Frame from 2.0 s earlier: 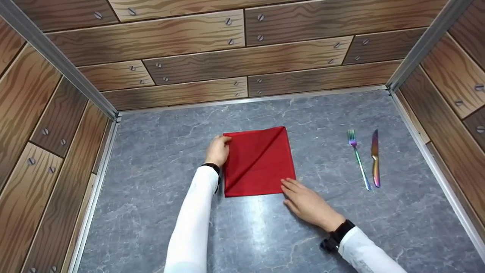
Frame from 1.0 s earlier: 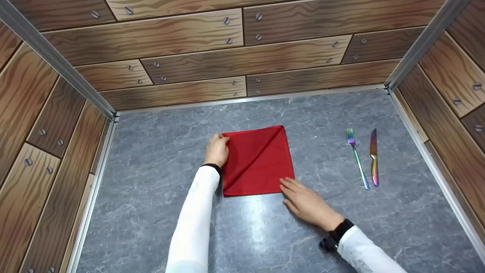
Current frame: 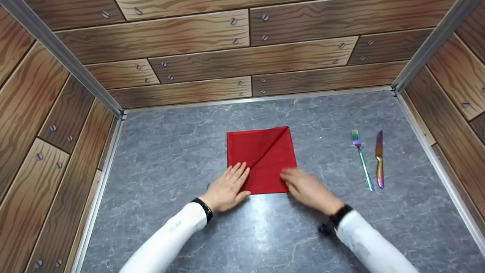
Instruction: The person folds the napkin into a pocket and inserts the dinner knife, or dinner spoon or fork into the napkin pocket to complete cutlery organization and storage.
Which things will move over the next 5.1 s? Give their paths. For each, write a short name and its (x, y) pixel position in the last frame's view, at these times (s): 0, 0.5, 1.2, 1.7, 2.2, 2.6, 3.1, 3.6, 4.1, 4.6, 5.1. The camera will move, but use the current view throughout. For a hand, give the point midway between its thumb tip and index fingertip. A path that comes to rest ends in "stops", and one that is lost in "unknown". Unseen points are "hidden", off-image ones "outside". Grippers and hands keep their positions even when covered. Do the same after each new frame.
right hand: (288, 180) (277, 142) (276, 144) (278, 143) (274, 148) (263, 169) (278, 145) stops

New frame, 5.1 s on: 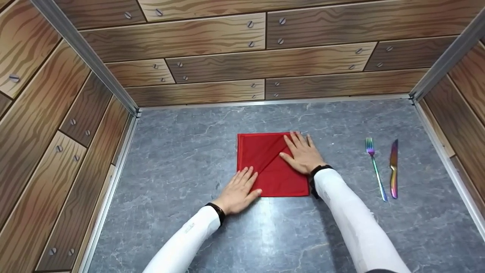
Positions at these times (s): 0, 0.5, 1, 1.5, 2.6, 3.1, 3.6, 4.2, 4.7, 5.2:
red cloth napkin: (272, 165) (272, 165) (272, 165) (272, 165) (281, 173) (284, 172) (287, 172) (286, 172) (281, 170) (255, 158)
left hand: (265, 183) (245, 177) (247, 185) (251, 186) (262, 196) (266, 196) (269, 196) (271, 195) (267, 200) (245, 192)
right hand: (289, 148) (290, 150) (275, 172) (275, 171) (266, 161) (253, 153) (256, 152) (258, 151) (259, 143) (244, 122)

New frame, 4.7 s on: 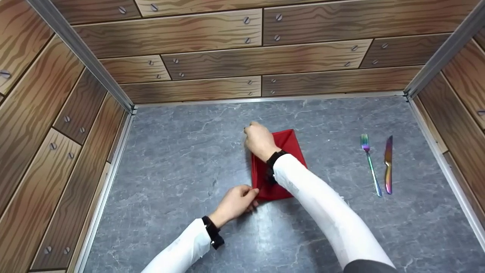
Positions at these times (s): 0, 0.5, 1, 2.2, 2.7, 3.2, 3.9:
red cloth napkin: (277, 166) (252, 155) (222, 147) (257, 171) (264, 170) (266, 171) (268, 172)
left hand: (264, 196) (242, 188) (235, 181) (296, 198) (308, 199) (311, 201) (256, 156)
right hand: (255, 140) (241, 119) (239, 115) (291, 143) (299, 143) (302, 141) (288, 155)

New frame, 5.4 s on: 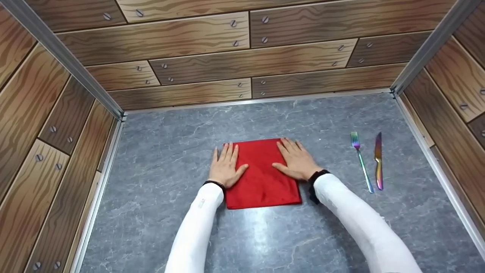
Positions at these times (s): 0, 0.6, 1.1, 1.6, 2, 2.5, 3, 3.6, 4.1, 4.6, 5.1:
right hand: (282, 156) (275, 182) (280, 185) (280, 185) (284, 193) (291, 211) (293, 207) (296, 183) (295, 165) (287, 152) (284, 146)

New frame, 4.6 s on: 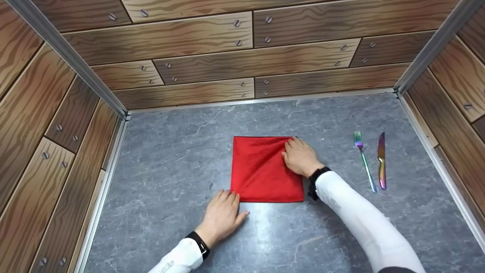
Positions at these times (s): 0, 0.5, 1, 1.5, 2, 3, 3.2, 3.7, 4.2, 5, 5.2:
red cloth napkin: (267, 169) (266, 166) (266, 166) (266, 165) (266, 165) (266, 162) (265, 162) (266, 160) (266, 155) stops
left hand: (250, 204) (251, 205) (250, 203) (246, 197) (245, 194) (247, 190) (245, 188) (244, 184) (243, 167) (242, 164) (241, 162)
right hand: (290, 152) (287, 145) (287, 147) (297, 188) (302, 194) (301, 185) (301, 184) (305, 183) (304, 164) (302, 160) (302, 160)

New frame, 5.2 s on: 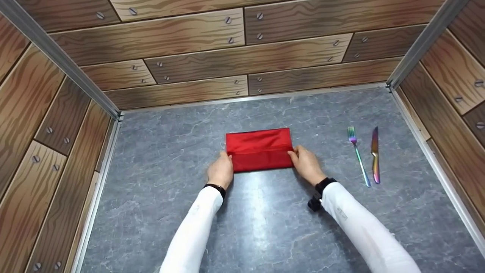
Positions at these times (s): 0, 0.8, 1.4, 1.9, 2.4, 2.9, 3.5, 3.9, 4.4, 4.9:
left hand: (237, 160) (236, 159) (237, 155) (259, 162) stops
right hand: (297, 156) (296, 157) (296, 157) (297, 157) (297, 157) (285, 155) (265, 176) (279, 171) stops

